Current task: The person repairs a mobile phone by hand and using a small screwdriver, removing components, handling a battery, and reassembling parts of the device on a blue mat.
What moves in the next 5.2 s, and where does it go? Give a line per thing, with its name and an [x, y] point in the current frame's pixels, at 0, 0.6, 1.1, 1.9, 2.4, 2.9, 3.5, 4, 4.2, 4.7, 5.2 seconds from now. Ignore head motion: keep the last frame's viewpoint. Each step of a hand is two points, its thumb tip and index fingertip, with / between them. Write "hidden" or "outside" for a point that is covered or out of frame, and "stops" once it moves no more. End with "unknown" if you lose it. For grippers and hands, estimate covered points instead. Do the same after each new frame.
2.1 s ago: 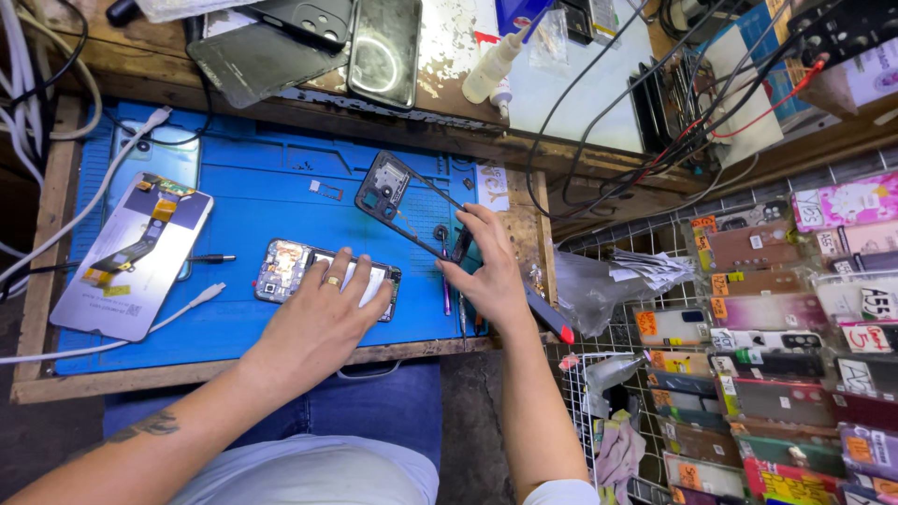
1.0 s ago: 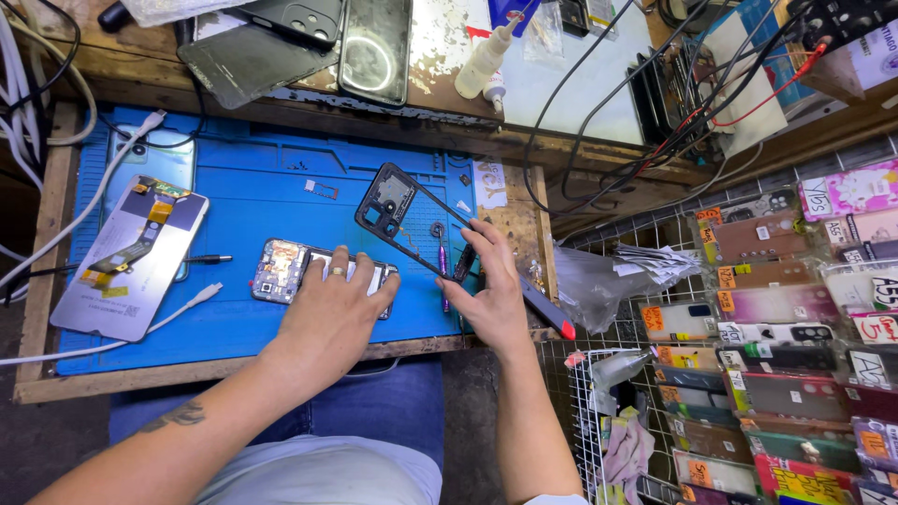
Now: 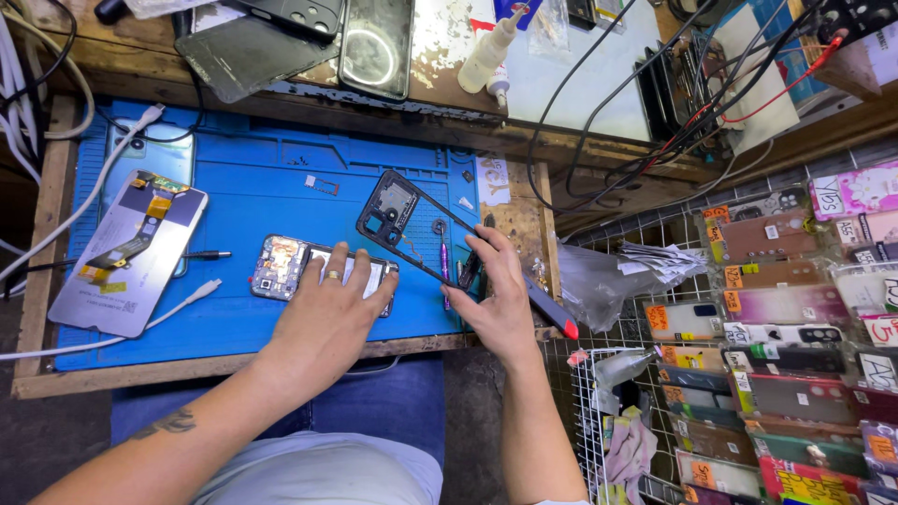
black phone mid-frame: hidden [409, 240] [333, 270] [307, 272] [310, 272] [339, 304] [307, 354] [307, 355] [310, 356] [316, 366] [318, 279]
left hand: [362, 308]/[390, 268] [347, 316]/[346, 256] [269, 318]/[256, 245] [248, 295]/[256, 259] [249, 290]/[261, 253] [245, 324]/[255, 309] [248, 345]/[256, 336] [250, 350]/[260, 339] [252, 351]/[265, 339] [242, 358]/[254, 345] [251, 298]/[263, 274]

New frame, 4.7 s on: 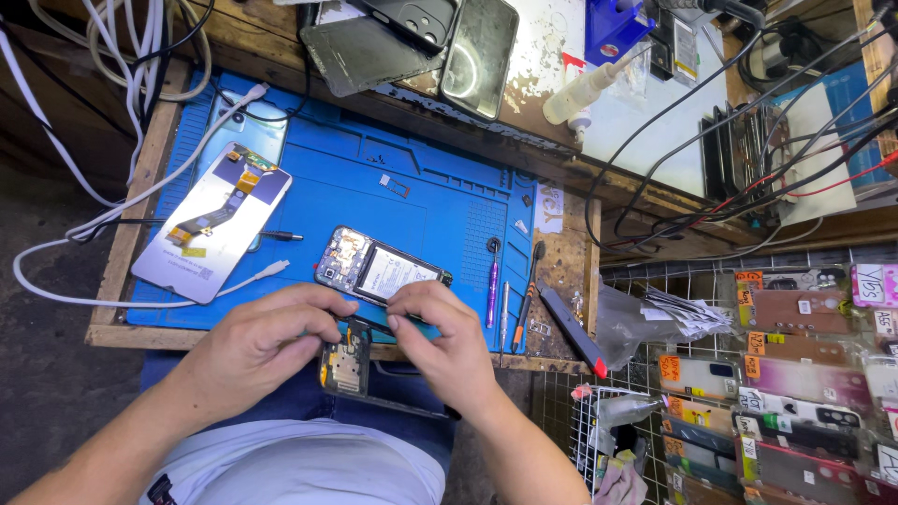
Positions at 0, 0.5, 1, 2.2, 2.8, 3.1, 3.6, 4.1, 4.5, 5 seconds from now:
black phone mid-frame: [386, 368] [391, 281] [396, 268] [386, 251] stops
left hand: [316, 347]/[331, 337] [328, 289]/[339, 266] [343, 270]/[361, 247] [326, 271]/[325, 238] [303, 313]/[329, 277] [307, 314]/[330, 276] [307, 316]/[330, 276] [309, 314]/[333, 271] [317, 309]/[336, 271] [324, 306]/[336, 272]
right hand: [393, 322]/[392, 314] [483, 292]/[485, 270] [385, 318]/[382, 294] [366, 292]/[366, 276] [368, 287]/[365, 274] [366, 284]/[364, 272] [362, 288]/[363, 274] [362, 288]/[362, 272] [365, 286]/[364, 272] [369, 285]/[367, 272]

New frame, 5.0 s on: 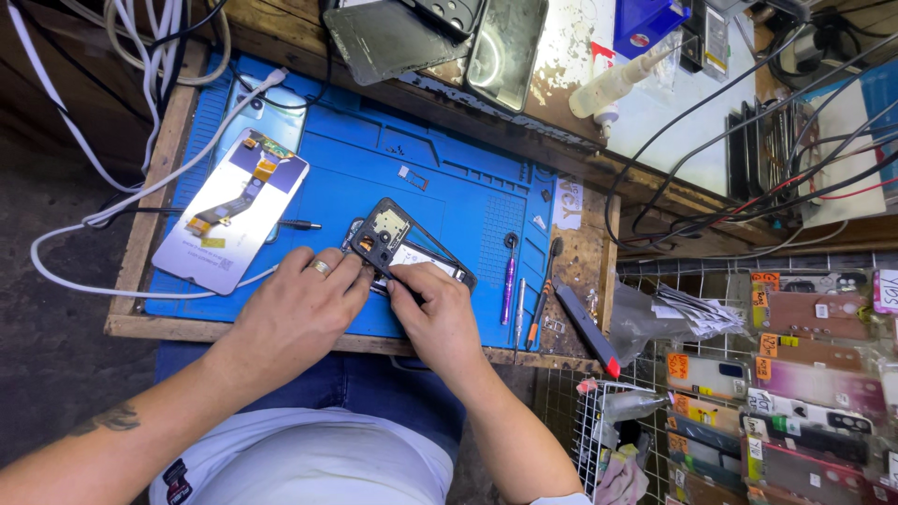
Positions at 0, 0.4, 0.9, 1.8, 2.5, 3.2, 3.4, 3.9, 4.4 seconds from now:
left hand: [347, 304]/[359, 270] [338, 308]/[361, 272] [327, 308]/[359, 265] [331, 309]/[361, 271] [337, 308]/[361, 268] [330, 305]/[359, 262] [329, 304]/[358, 261] [338, 303]/[364, 265] [342, 304]/[367, 264]

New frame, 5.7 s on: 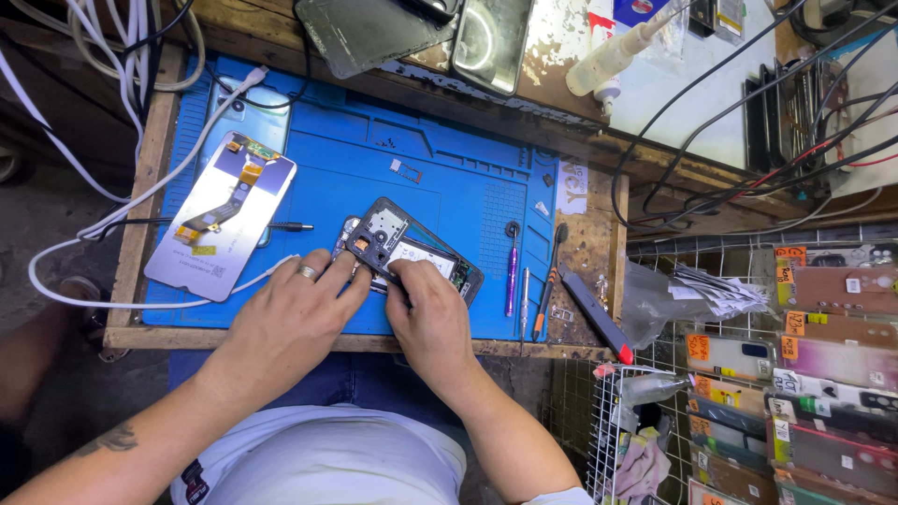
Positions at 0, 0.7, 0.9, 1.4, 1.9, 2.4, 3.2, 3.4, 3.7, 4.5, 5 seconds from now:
left hand: [336, 306]/[357, 268] [331, 306]/[356, 261] [328, 308]/[356, 261] [336, 309]/[361, 265] [342, 306]/[358, 268] [332, 317]/[359, 272] [337, 317]/[360, 274] [322, 317]/[348, 275] [322, 298]/[335, 260] [360, 297]/[390, 218] [363, 298]/[392, 222]
right hand: [391, 287]/[392, 270] [389, 287]/[390, 269] [390, 286]/[391, 269] [389, 286]/[391, 269] [389, 288]/[391, 271] [389, 291]/[391, 272] [388, 292]/[388, 273] [389, 295]/[385, 280] [390, 300]/[381, 281] [489, 300]/[501, 281] [481, 310]/[491, 289]

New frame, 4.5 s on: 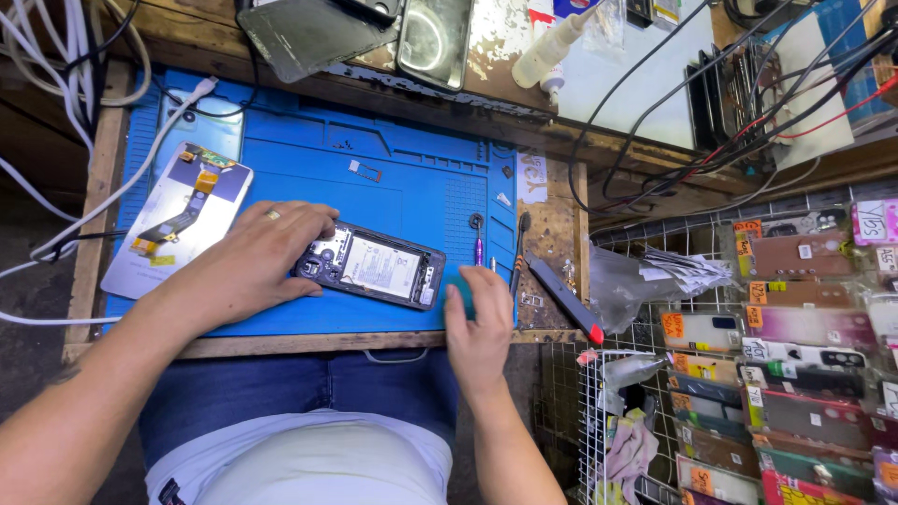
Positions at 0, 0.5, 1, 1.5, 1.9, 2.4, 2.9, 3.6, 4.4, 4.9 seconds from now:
right hand: [451, 288]/[461, 268] [446, 299]/[454, 277] [431, 305]/[441, 277] [461, 286]/[462, 269] [447, 301]/[435, 273] [449, 303]/[432, 271] [447, 305]/[431, 265] [455, 304]/[433, 267] [451, 306]/[434, 260] [421, 300]/[430, 268]

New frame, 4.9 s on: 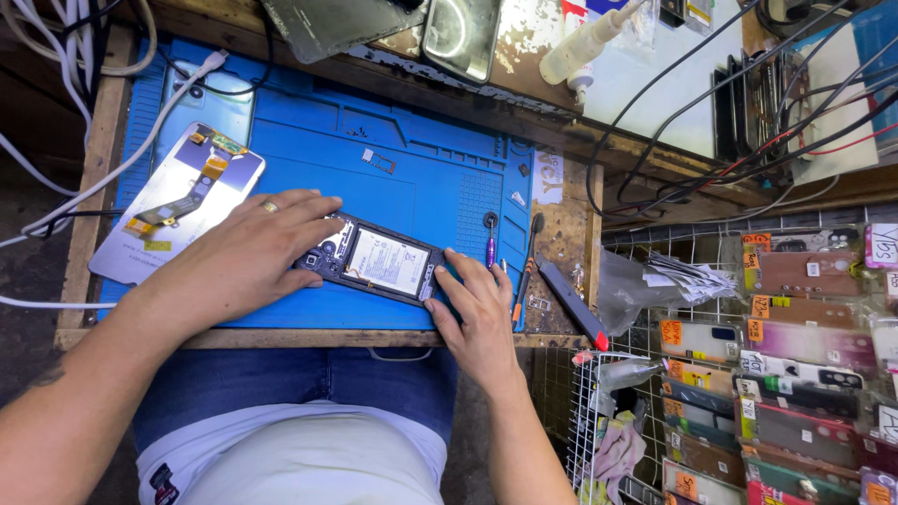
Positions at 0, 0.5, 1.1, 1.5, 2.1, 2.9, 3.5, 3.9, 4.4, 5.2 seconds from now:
opened smartphone body with battery: [373, 258] [370, 262] [367, 266] [363, 264] [389, 225] [395, 240] [405, 248] [433, 246] [413, 284] [383, 270]
black phone mid-frame: [373, 258] [370, 262] [367, 266] [363, 265] [389, 229] [395, 240] [405, 248] [433, 246] hidden hidden
left hand: [323, 282]/[353, 212] [321, 290]/[345, 215] [312, 294]/[323, 236] [321, 287]/[313, 238] [346, 219]/[349, 192] [357, 247]/[360, 229] [403, 268]/[398, 243] [427, 263]/[429, 241] [443, 248]/[461, 199] [377, 211]/[442, 197]
right hand: [430, 303]/[440, 270] [412, 320]/[435, 264] [418, 317]/[430, 276] [423, 304]/[426, 265] [451, 251]/[453, 227] [441, 257]/[440, 229] [418, 260]/[415, 234] [444, 258]/[448, 232] [452, 238]/[445, 221] [421, 242]/[424, 225]

